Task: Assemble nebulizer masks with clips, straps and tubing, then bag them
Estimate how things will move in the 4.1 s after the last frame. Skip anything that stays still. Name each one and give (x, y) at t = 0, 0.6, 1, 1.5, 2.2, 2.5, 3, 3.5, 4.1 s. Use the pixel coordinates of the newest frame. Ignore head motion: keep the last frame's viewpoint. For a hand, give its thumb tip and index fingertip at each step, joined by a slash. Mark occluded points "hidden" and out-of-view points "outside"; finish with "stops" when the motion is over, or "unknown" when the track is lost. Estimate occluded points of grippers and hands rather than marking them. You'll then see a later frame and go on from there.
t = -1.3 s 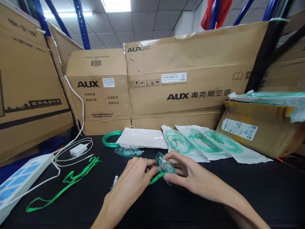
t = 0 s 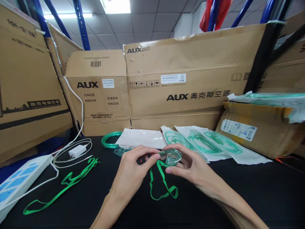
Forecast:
clear green nebulizer mask: (171, 158) (170, 159) (167, 166) (170, 171) (160, 165) (159, 165) (155, 163) (154, 167) (161, 161)
green elastic strap: (162, 184) (163, 185) (164, 190) (165, 192) (159, 173) (160, 164) (167, 151) (162, 154) (159, 151)
left hand: (158, 154)/(161, 154) (158, 156)/(162, 156) (160, 159)/(164, 154) (164, 164)/(170, 158) (161, 162)/(162, 157) (159, 161)/(160, 156) (156, 161)/(158, 156) (156, 154)/(153, 161) (158, 152)/(158, 145)
right hand: (165, 169)/(164, 151) (164, 171)/(163, 153) (170, 154)/(161, 154) (168, 158)/(168, 160) (178, 151)/(178, 154) (184, 145)/(184, 148) (198, 135)/(196, 138) (182, 148)/(181, 151) (159, 159)/(162, 155)

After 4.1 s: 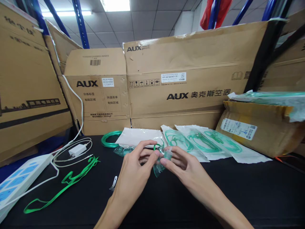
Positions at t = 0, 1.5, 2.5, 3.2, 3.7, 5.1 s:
clear green nebulizer mask: (161, 160) (186, 185) (188, 184) (187, 184) (206, 179) (207, 172)
green elastic strap: (159, 149) (152, 184) (153, 186) (153, 186) (174, 182) (166, 178)
coiled green tubing: (112, 139) (113, 138) (105, 135) (99, 95) (162, 175) (159, 195)
left hand: (158, 151)/(158, 144) (115, 144)/(115, 140) (103, 136)/(101, 137) (89, 93)/(92, 100) (146, 172)/(155, 168) (171, 228)/(156, 218)
right hand: (159, 158)/(162, 153) (176, 183)/(172, 169) (177, 185)/(172, 170) (177, 185)/(172, 170) (198, 180)/(190, 166) (159, 166)/(158, 169)

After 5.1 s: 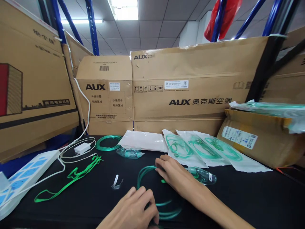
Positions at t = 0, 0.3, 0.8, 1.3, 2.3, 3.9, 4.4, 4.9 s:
clear green nebulizer mask: (202, 176) (202, 176) (202, 176) (247, 166) hidden (200, 165) (176, 169) (173, 171)
green elastic strap: (164, 181) (164, 181) (164, 181) (203, 177) (181, 200) (205, 183) (172, 180) (170, 180)
coiled green tubing: (157, 193) (157, 193) (158, 191) (162, 191) (163, 185) (152, 186) stops
left hand: (167, 228)/(153, 217) (167, 216)/(156, 207) (162, 215)/(159, 208) (165, 198)/(162, 199) (159, 144)/(161, 146) (156, 172)/(157, 172) (156, 169)/(157, 167) (156, 171)/(158, 167)
right hand: (159, 168)/(157, 172) (161, 175)/(156, 173) (169, 170)/(167, 166) (221, 161)/(222, 156) (132, 217)/(129, 208) (188, 162)/(187, 155) (169, 171)/(164, 164) (166, 170)/(163, 168)

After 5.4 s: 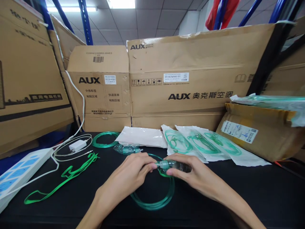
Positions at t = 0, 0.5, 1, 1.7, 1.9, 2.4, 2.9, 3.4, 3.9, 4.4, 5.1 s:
clear green nebulizer mask: (174, 167) (174, 165) (173, 164) (173, 167) (174, 166) (174, 166) (174, 165) (171, 162) (169, 163) (169, 166) (171, 167)
green elastic strap: (165, 174) (170, 175) (176, 182) (180, 185) (179, 184) (184, 192) (182, 183) (162, 168) (157, 158) (181, 169) (171, 182)
left hand: (155, 164)/(159, 165) (158, 164)/(161, 167) (156, 161)/(159, 160) (156, 163)/(160, 162) (156, 161)/(159, 160) (155, 159)/(160, 164) (154, 160)/(158, 166) (154, 158)/(155, 168) (155, 162)/(153, 175) (153, 162)/(156, 169) (155, 159)/(158, 159)
right hand: (165, 170)/(161, 164) (163, 168)/(162, 163) (162, 163)/(167, 170) (165, 166)/(166, 170) (164, 165)/(167, 169) (166, 164)/(172, 174) (163, 167)/(161, 161) (162, 167)/(161, 155) (165, 170)/(160, 156) (161, 171)/(158, 162) (161, 163)/(170, 175)

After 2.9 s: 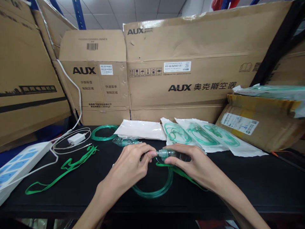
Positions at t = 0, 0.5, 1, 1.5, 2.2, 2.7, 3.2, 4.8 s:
green elastic strap: (181, 173) (161, 159) (156, 149) (180, 160) (170, 172) (183, 186) (184, 181) hidden
coiled green tubing: (152, 174) (151, 174) (150, 172) (150, 172) (150, 175) (151, 177) (152, 178) (149, 168)
left hand: (153, 152)/(157, 157) (153, 150)/(154, 159) (154, 154)/(152, 166) (152, 153)/(155, 160) (153, 150)/(157, 150) (154, 151)/(159, 154) (153, 154)/(159, 158) (156, 185)/(158, 183)
right hand: (162, 158)/(160, 152) (161, 158)/(160, 146) (164, 161)/(159, 148) (160, 162)/(157, 153) (160, 154)/(169, 166) (164, 154)/(177, 167) (165, 159)/(167, 163) unknown

